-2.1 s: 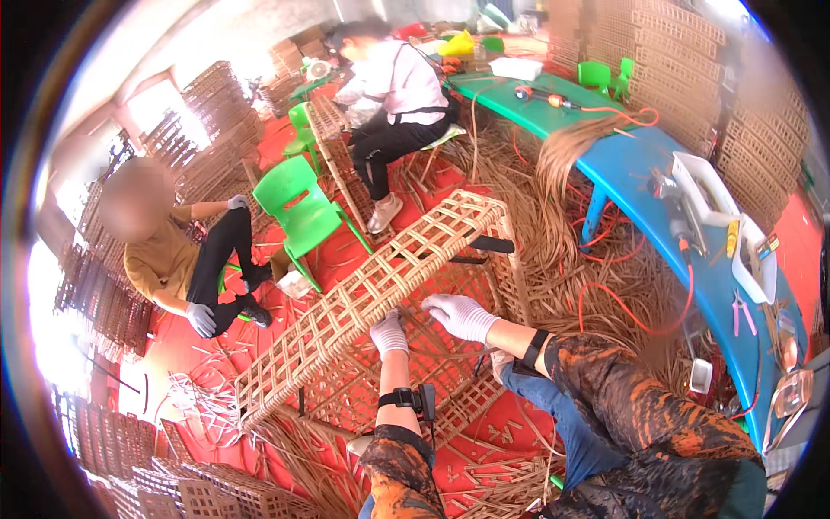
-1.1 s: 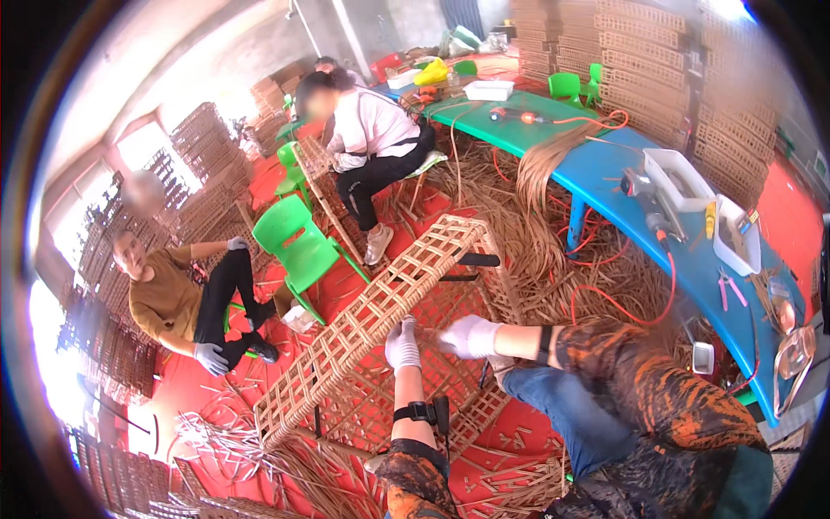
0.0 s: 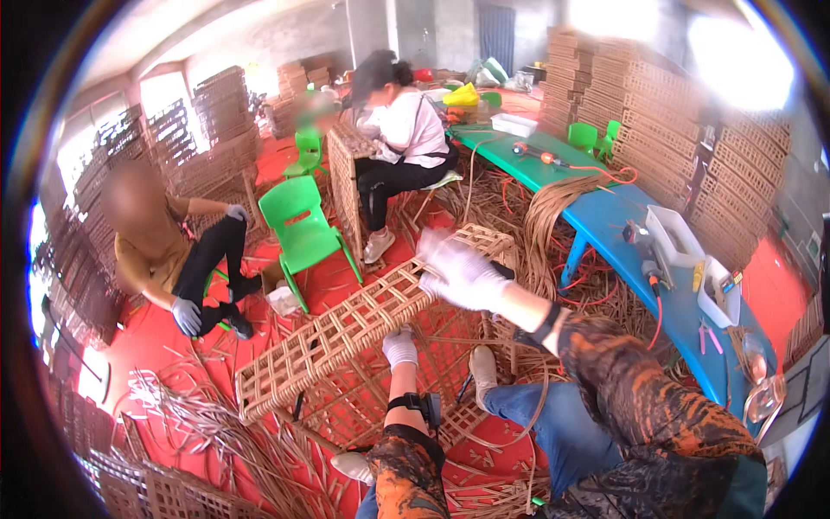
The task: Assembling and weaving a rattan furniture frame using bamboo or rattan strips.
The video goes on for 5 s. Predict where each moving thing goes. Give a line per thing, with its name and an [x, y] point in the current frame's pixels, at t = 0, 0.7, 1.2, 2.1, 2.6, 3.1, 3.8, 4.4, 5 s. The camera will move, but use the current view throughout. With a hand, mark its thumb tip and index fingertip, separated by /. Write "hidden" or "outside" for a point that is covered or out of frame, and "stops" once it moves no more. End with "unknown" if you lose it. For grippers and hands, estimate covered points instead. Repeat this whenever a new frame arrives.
long tan rattan strip: [543, 383] [520, 413] [523, 414] [531, 397] [528, 398] [529, 399] [520, 401] [513, 397] [509, 401]
left hand: [400, 327]/[401, 325] [391, 334]/[392, 332] [392, 333]/[394, 333] [406, 330]/[403, 333] [403, 332]/[401, 335] [398, 333]/[398, 334] [392, 336]/[393, 337] [391, 333]/[394, 334] [380, 347]/[385, 353]
right hand: [426, 272]/[420, 240] [408, 288]/[407, 275] [412, 285]/[410, 277] [424, 284]/[418, 272] [420, 284]/[415, 273] unknown

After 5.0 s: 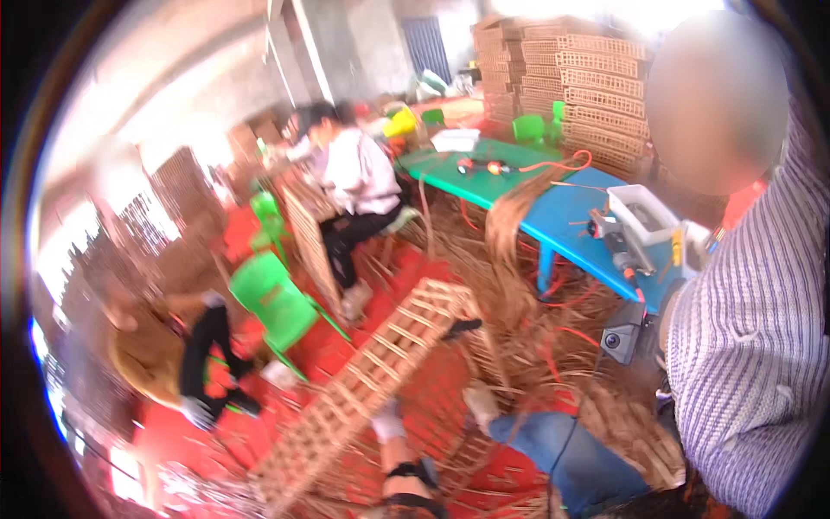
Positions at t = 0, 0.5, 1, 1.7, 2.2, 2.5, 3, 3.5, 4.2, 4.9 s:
long tan rattan strip: [519, 422] [518, 424] [532, 422] [517, 426] [474, 391] [486, 389] [490, 402] [484, 414] [472, 414] [490, 413]
left hand: [386, 397]/[393, 401] [388, 387]/[395, 395] [408, 378]/[409, 379] [389, 388]/[392, 389] [396, 383]/[400, 381] [417, 365]/[411, 373] [397, 385]/[400, 378] [397, 394]/[397, 387] [404, 384]/[403, 393] [408, 386]/[408, 390]
right hand: [473, 402]/[442, 365] [459, 398]/[435, 371] [410, 382]/[391, 352] [406, 379]/[400, 375] [415, 381]/[413, 377] [560, 401]/[562, 398] [586, 386]/[585, 384] [408, 388]/[405, 380] [411, 380]/[414, 372] [631, 387]/[623, 382]

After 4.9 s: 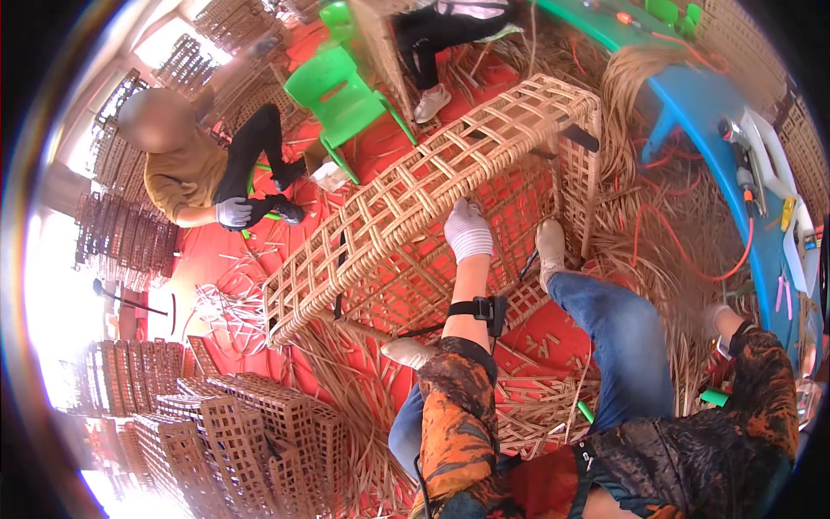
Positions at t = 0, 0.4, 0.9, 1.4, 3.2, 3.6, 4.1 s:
long tan rattan strip: [558, 270] [570, 273] [519, 273] [569, 238] [504, 249] [518, 255] [532, 262]
left hand: [471, 208]/[469, 213] [471, 204]/[474, 199] [459, 216]/[457, 214] [500, 202]/[473, 208] [469, 211]/[461, 209] [487, 204]/[476, 198] [460, 209]/[465, 202]
right hand: [690, 313]/[684, 302] [527, 201]/[512, 189] [462, 211]/[467, 202] [626, 277]/[631, 274] [494, 224]/[505, 221] [692, 365]/[694, 361] [499, 196]/[487, 185]

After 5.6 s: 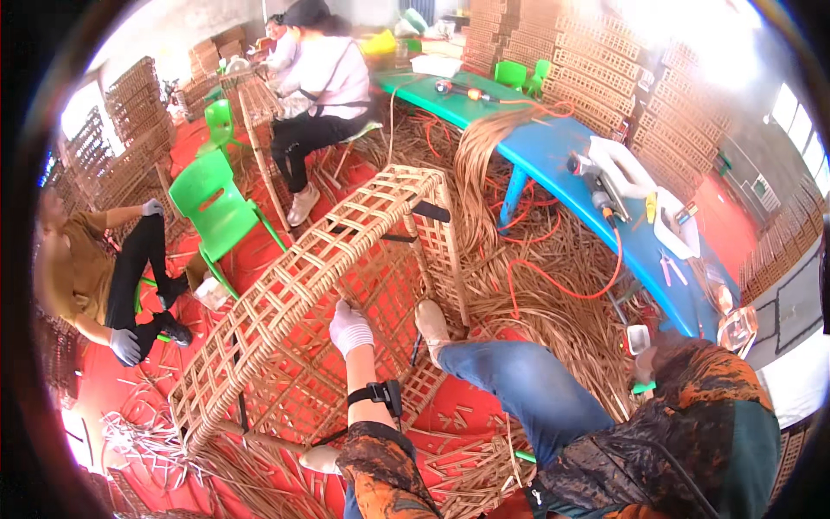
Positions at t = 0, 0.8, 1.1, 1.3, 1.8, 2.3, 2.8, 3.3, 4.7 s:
long tan rattan strip: hidden [453, 333] [354, 298] [353, 299] [378, 308] [444, 318] [478, 324] [487, 307] [457, 321]
left hand: [356, 299]/[354, 300] [358, 299]/[354, 298] [351, 306]/[344, 309] [355, 299]/[349, 304] [360, 300]/[348, 296] [379, 292]/[374, 296] [372, 297]/[377, 293] [358, 287]/[359, 290] [357, 297]/[354, 290]
right hand: [634, 375]/[631, 373] [371, 290]/[359, 280] [367, 300]/[356, 295] [369, 294]/[361, 290] [389, 327]/[393, 320] [510, 331]/[505, 326] [566, 349]/[566, 348] [586, 333]/[586, 328] [367, 285]/[354, 278]

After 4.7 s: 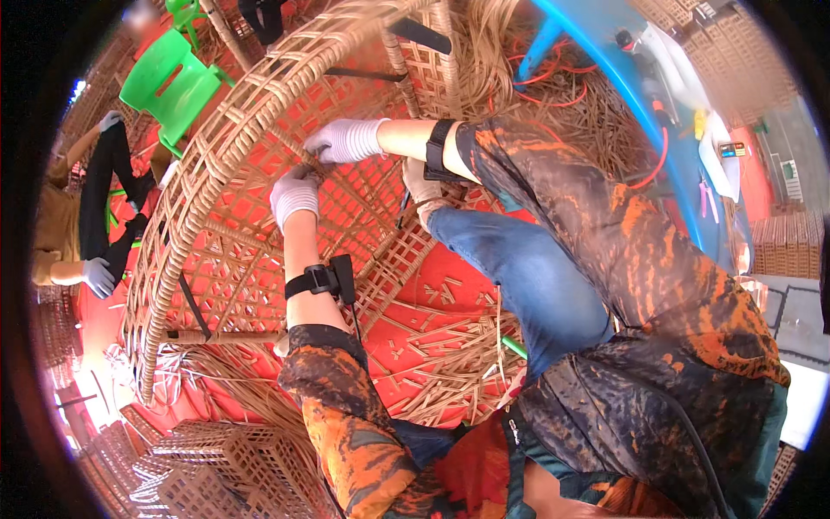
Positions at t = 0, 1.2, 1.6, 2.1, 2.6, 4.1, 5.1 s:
long tan rattan strip: [434, 200] [425, 201] [463, 202] [404, 225] [396, 222] [445, 213] [449, 212]
left hand: [309, 175]/[307, 167] [337, 181]/[329, 189] [319, 193]/[327, 188] [323, 196]/[331, 189] [321, 197]/[332, 194] [338, 187]/[322, 194] [322, 198]/[323, 186]
right hand: [320, 159]/[305, 151] [468, 241]/[474, 229] [597, 211]/[599, 200] [352, 160]/[353, 154] [338, 177]/[337, 182] [595, 273]/[600, 279] [581, 241]/[582, 237]

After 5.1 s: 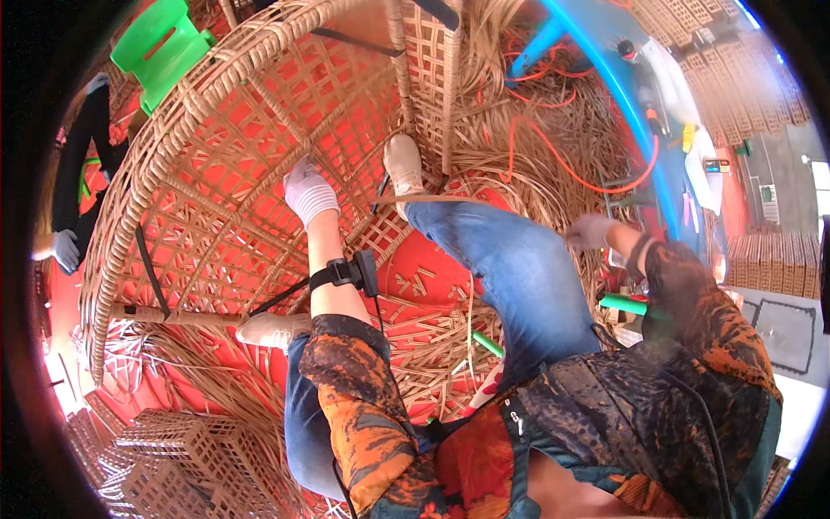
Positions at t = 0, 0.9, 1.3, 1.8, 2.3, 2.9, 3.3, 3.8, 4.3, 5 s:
long tan rattan strip: [434, 199] [372, 193] [363, 203] [392, 232] [340, 187] [440, 179] [462, 185] [356, 186] [467, 202] [442, 199]
left hand: [303, 172]/[305, 161] [299, 158]/[307, 163] [292, 169]/[302, 166] [328, 155]/[309, 166] [314, 169]/[319, 167] [323, 163]/[317, 163] [306, 178]/[311, 172] [322, 179]/[321, 177] [317, 176]/[322, 174] [340, 169]/[317, 174]
right hand: [564, 239]/[564, 236] [314, 155]/[324, 165] [322, 162]/[320, 158] [438, 270]/[446, 259] [329, 158]/[315, 161] [536, 197]/[543, 204] [453, 166]/[445, 157] [389, 208]/[394, 199] [385, 141]/[370, 141] [548, 231]/[550, 229]

